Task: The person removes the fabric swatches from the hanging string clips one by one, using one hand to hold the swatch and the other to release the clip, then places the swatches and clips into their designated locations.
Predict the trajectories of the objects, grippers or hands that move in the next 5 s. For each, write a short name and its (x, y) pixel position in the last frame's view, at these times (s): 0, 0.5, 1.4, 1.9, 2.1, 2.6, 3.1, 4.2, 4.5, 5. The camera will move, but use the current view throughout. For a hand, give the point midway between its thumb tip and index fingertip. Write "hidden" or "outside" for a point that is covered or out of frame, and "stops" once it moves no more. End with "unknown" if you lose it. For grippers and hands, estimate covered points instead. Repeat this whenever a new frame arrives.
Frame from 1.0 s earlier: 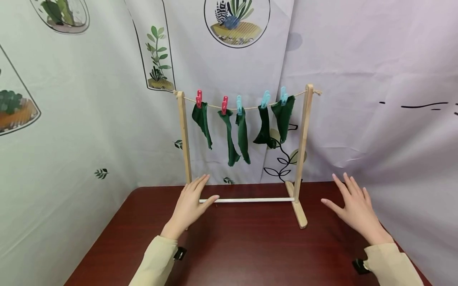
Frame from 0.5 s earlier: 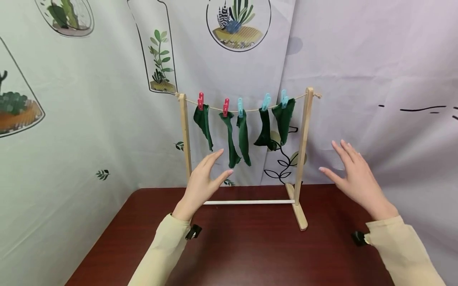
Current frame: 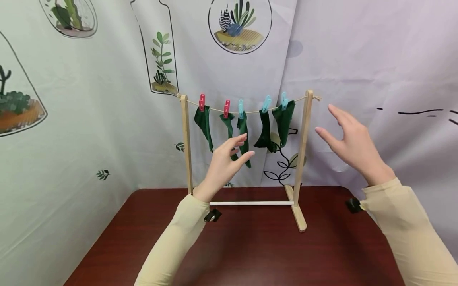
green fabric swatch: (283, 121) (283, 121) (283, 121) (283, 121) (287, 127) (287, 130) (282, 128) (228, 132) (194, 131) (157, 147)
light blue clothespin: (284, 101) (284, 101) (284, 101) (283, 101) (284, 102) (285, 104) (285, 100) (319, 88) (336, 91) (341, 109)
left hand: (247, 145) (267, 126) (274, 116) (275, 117) (278, 117) (276, 114) (274, 110) (217, 103) (180, 102) (140, 120)
right hand: (323, 117) (304, 93) (284, 93) (281, 93) (282, 93) (283, 94) (285, 90) (321, 76) (339, 79) (344, 99)

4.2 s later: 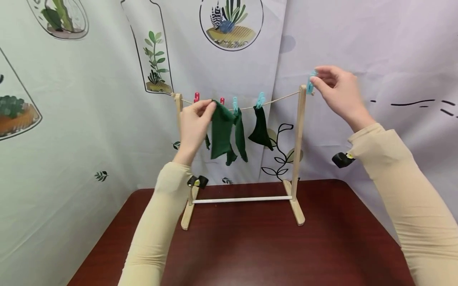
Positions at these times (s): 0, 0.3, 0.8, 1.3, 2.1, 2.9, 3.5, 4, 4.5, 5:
green fabric swatch: (223, 129) (189, 129) (153, 146) (148, 173) (155, 202) (159, 216) (167, 218) (169, 218) stops
light blue clothespin: (311, 83) (328, 85) (333, 103) (335, 126) (332, 159) (329, 191) (319, 198) (314, 204) (311, 208) (311, 211)
left hand: (211, 101) (174, 101) (135, 120) (133, 152) (142, 183) (148, 199) (161, 196) (164, 197) (167, 199) (169, 201)
right hand: (312, 71) (330, 73) (336, 92) (336, 118) (334, 153) (331, 187) (320, 193) (314, 200) (310, 203) (309, 207)

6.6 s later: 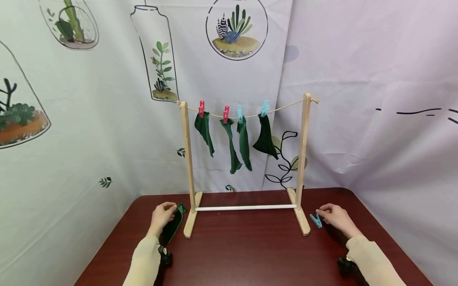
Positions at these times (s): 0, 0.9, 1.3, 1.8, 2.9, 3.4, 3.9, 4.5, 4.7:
left hand: (170, 208) (174, 183) (186, 175) (204, 158) (237, 128) (249, 126) (255, 122) stops
right hand: (319, 212) (317, 184) (316, 175) (309, 156) (283, 100) (270, 100) (267, 100) (263, 100) (263, 101)

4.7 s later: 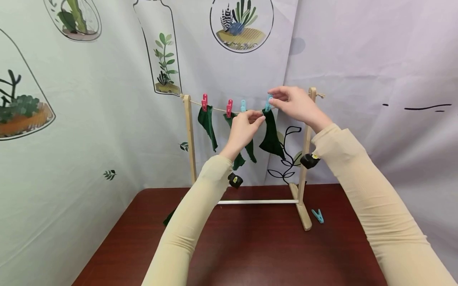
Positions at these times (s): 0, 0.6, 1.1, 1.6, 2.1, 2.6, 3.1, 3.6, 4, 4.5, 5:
dark green fabric swatch: (270, 135) (270, 135) (271, 137) (269, 138) (267, 139) (263, 140) (238, 135) (187, 138) (152, 154) (146, 179) (148, 204)
light blue clothespin: (268, 103) (268, 105) (268, 106) (267, 106) (271, 100) (276, 99) (296, 94) (335, 93) (355, 111) (358, 142) (360, 173)
left hand: (262, 115) (263, 115) (263, 115) (262, 114) (261, 115) (257, 114) (229, 107) (170, 110) (136, 130) (129, 160) (133, 186)

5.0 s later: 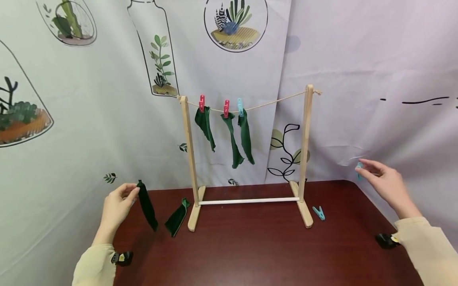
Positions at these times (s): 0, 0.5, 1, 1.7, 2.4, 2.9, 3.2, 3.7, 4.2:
dark green fabric swatch: (147, 206) (142, 221) (150, 212) (161, 211) (163, 210) (167, 208) (169, 208) (168, 209) (149, 221)
light blue clothespin: (359, 169) (362, 191) (351, 198) (343, 207) (339, 214) (336, 215) stops
left hand: (132, 189) (130, 202) (141, 195) (157, 194) (155, 198) (159, 200) (159, 203) (159, 203) (147, 192)
right hand: (360, 165) (362, 185) (352, 193) (343, 201) (337, 209) (334, 210) (333, 211) (333, 211) (340, 195)

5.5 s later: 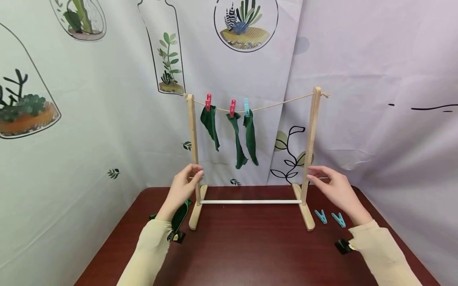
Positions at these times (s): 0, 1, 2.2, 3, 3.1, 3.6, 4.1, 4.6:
left hand: (199, 172) (220, 149) (236, 128) (239, 125) (239, 124) (242, 123) (244, 123) (247, 125)
right hand: (308, 173) (284, 128) (251, 99) (243, 98) stops

